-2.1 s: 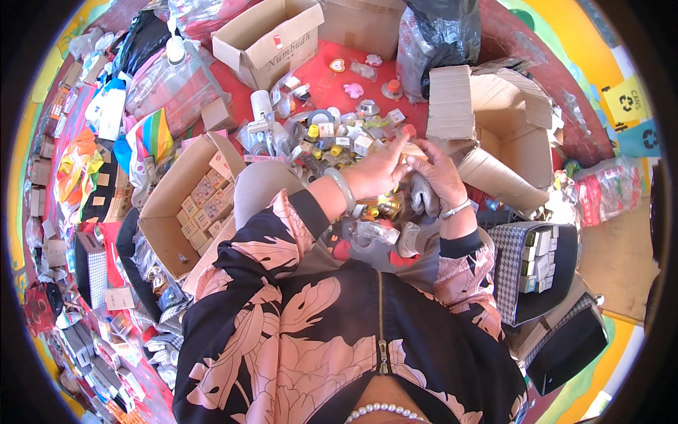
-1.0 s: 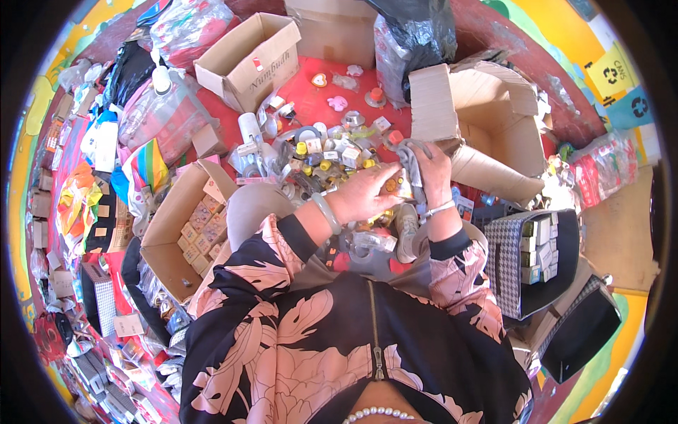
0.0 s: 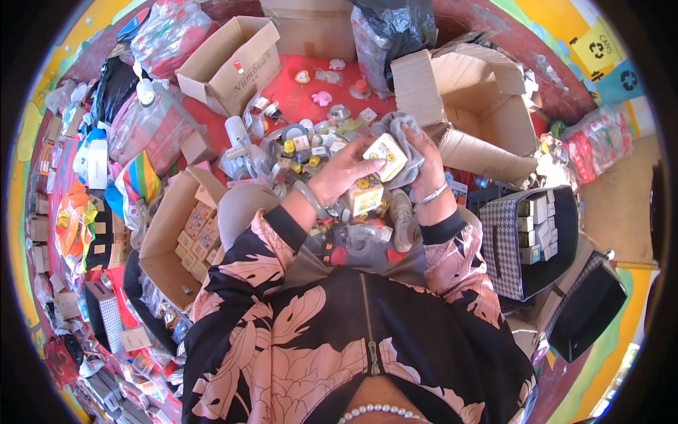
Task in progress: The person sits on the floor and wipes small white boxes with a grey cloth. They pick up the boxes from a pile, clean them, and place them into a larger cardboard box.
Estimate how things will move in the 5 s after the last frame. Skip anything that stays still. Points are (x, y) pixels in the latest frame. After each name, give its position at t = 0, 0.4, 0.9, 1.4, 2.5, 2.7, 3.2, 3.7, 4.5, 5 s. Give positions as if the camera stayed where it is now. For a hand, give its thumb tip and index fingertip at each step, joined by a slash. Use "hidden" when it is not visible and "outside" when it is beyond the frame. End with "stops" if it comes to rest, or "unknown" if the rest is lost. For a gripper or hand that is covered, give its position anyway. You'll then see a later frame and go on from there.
grey cloth: (406, 148) (386, 144) (409, 137) (403, 157) (403, 195) (399, 196) (395, 197) (351, 157) (349, 236) (390, 227)
small white and yellow box: (386, 157) (370, 139) (379, 146) (280, 176) (195, 208) stops
small white and yellow box: (366, 195) (365, 198) (367, 196) (300, 223) (225, 230) (220, 230) (212, 229) (205, 227) (346, 289) (368, 246)
left hand: (378, 157)/(383, 143) (368, 138)/(377, 135) (388, 160)/(383, 136) (298, 195)/(292, 156) (209, 215)/(195, 206) (211, 213)/(197, 204) (193, 210)/(201, 212) (193, 227)/(209, 208) (349, 310)/(351, 249) (382, 274)/(355, 224)
right hand: (407, 125)/(396, 120) (384, 143)/(390, 115) (420, 123)/(410, 115) (419, 134)/(411, 130) (399, 168)/(396, 168) (393, 170)/(391, 170) (387, 170)/(385, 168) (369, 144)/(359, 129) (372, 247)/(354, 204) (415, 216)/(385, 194)

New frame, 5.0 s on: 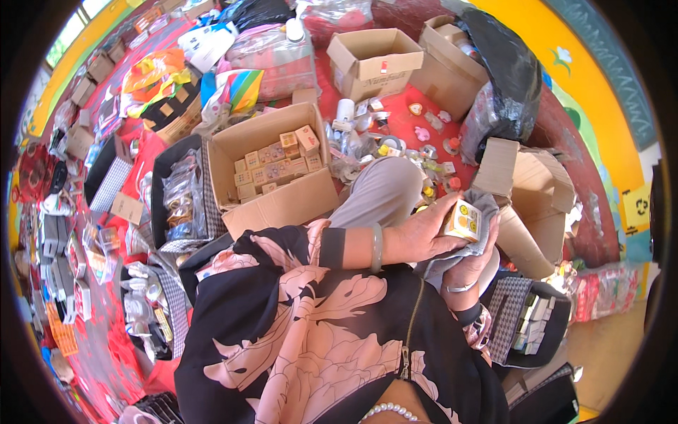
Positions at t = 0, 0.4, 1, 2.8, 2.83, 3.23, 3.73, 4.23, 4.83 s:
grey cloth: (476, 220) (470, 236) (462, 222) (443, 233) (444, 231) (470, 213) (472, 207) (478, 198) (478, 222)
small white and yellow box: (463, 220) (449, 247) (438, 234) (297, 155) (296, 155) hidden hidden hidden hidden
small white and yellow box: (376, 104) (376, 104) (376, 104) (376, 104) (376, 104) (376, 104) (376, 104) (386, 107) (398, 112)
left hand: (460, 247)/(463, 202) (447, 252)/(452, 223) (439, 243)/(446, 227) (295, 169)/(289, 162) (293, 169)/(287, 163) (348, 108)/(340, 111) (388, 120)/(383, 117) (373, 116)/(369, 112) (396, 118)/(396, 106)
right hand: (496, 220)/(481, 199) (491, 219)/(478, 213) (477, 209)/(468, 200) (458, 205)/(448, 204) (460, 204)/(450, 204) (487, 191)/(476, 192) (485, 195)/(472, 199) (495, 185)/(477, 199) (498, 212)/(481, 215)

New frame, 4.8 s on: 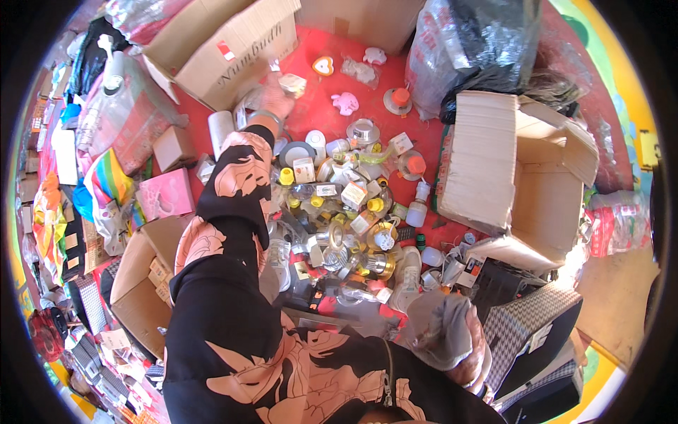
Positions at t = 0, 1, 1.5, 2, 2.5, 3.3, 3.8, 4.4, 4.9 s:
grey cloth: (438, 329) (417, 390) outside outside (360, 416) (366, 400) outside (415, 421) (377, 414)
small white and yellow box: (292, 84) (314, 393) (338, 412) (345, 423) outside (344, 422) outside (345, 404) outside
left hand: (292, 95)/(285, 79) (290, 400)/(314, 378) (331, 417)/(336, 393) (350, 422)/(364, 404) (357, 423)/(364, 417) (347, 419)/(359, 413) outside/(362, 422) (326, 409)/(355, 389) outside/(375, 414)
right hand: (476, 306)/(448, 298) (465, 394)/(463, 367) outside outside (378, 415)/(368, 394) (380, 398)/(374, 375) outside/(375, 423) outside/(427, 410) (401, 411)/(400, 399)

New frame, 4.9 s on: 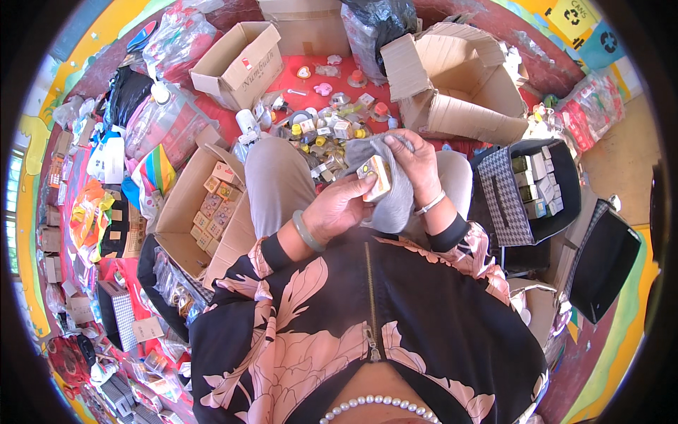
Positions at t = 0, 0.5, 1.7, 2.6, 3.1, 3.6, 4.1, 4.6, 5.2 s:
grey cloth: (388, 180) (376, 137) (404, 162) (388, 152) (368, 170) (451, 144) (388, 181) (385, 188) (400, 183)
small white and yellow box: (374, 178) (355, 177) (378, 170) (375, 170) (364, 188) (374, 162) (373, 174) (370, 160) (353, 161)
left hand: (365, 173)/(381, 170) (343, 153)/(366, 147) (355, 167)/(376, 158) (360, 167)/(383, 170) (361, 168)/(381, 167) (372, 190)/(358, 142) (377, 188)/(380, 147) (373, 194)/(387, 184) (346, 186)/(342, 137)
right hand: (389, 139)/(386, 136) (360, 165)/(361, 138) (426, 127)/(406, 129) (417, 129)/(397, 129) (368, 161)/(366, 144) (474, 124)/(454, 105) (397, 151)/(389, 136) (392, 154)/(378, 141) (400, 169)/(388, 158)

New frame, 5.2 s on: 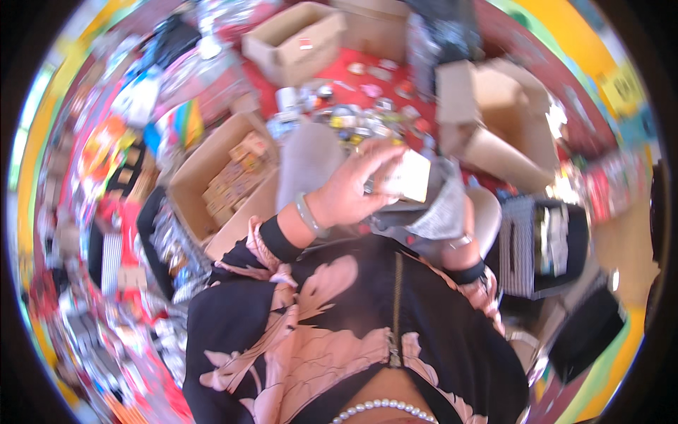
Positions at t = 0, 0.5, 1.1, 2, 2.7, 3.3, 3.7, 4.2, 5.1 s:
grey cloth: (436, 207) (424, 204) (427, 202) (415, 200) (413, 199) (410, 198) (406, 198) (410, 202) (408, 203)
small white and yellow box: (250, 163) (250, 163) (250, 163) (250, 163) (251, 163) (220, 173) stops
small white and yellow box: (405, 175) (208, 163) (224, 163) stops
left hand: (389, 196)/(403, 148) (221, 169)/(205, 160) (235, 173)/(221, 161) (236, 170)/(227, 163) (267, 170)/(247, 166) (233, 175)/(220, 176) (229, 179)/(225, 179) (234, 170)/(226, 171) (257, 159)/(256, 156)
right hand: (440, 193)/(431, 180) (430, 191)/(423, 186) (433, 181)/(419, 186) (421, 175)/(407, 182) (418, 179)/(408, 183) (414, 178)/(404, 184) (411, 180)/(400, 185) stops

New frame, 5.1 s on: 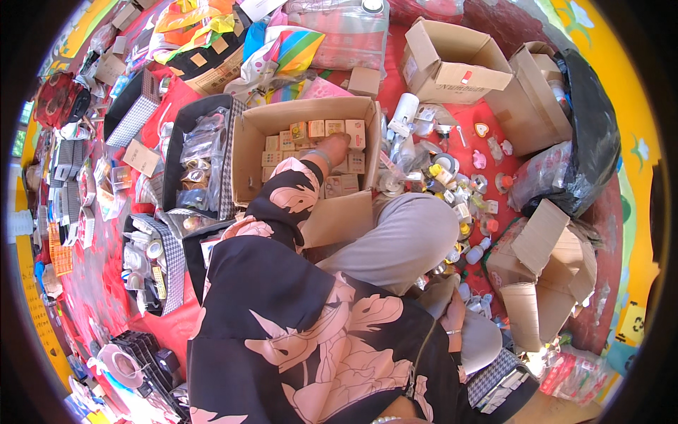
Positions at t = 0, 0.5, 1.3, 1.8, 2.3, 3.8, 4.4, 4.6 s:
grey cloth: (439, 295) (438, 297) (490, 289) (472, 245) (472, 228) (488, 324) (493, 335) (502, 343)
small white and yellow box: (490, 207) (490, 207) (490, 207) (490, 207) (487, 207) (463, 322) (458, 342) (467, 316)
left hand: (344, 148)/(346, 143) (340, 150)/(340, 144) (491, 240)/(480, 235) (474, 280)/(479, 270) (472, 266)/(477, 253) (472, 297)/(482, 310) (467, 334)/(472, 330) (471, 306)/(480, 304)
right hand: (453, 285)/(444, 280) (452, 288)/(445, 285) (503, 271)/(499, 268) (488, 222)/(494, 217) (485, 212)/(495, 204) (461, 330)/(483, 318) (506, 336)/(512, 324) (524, 360)/(522, 327)

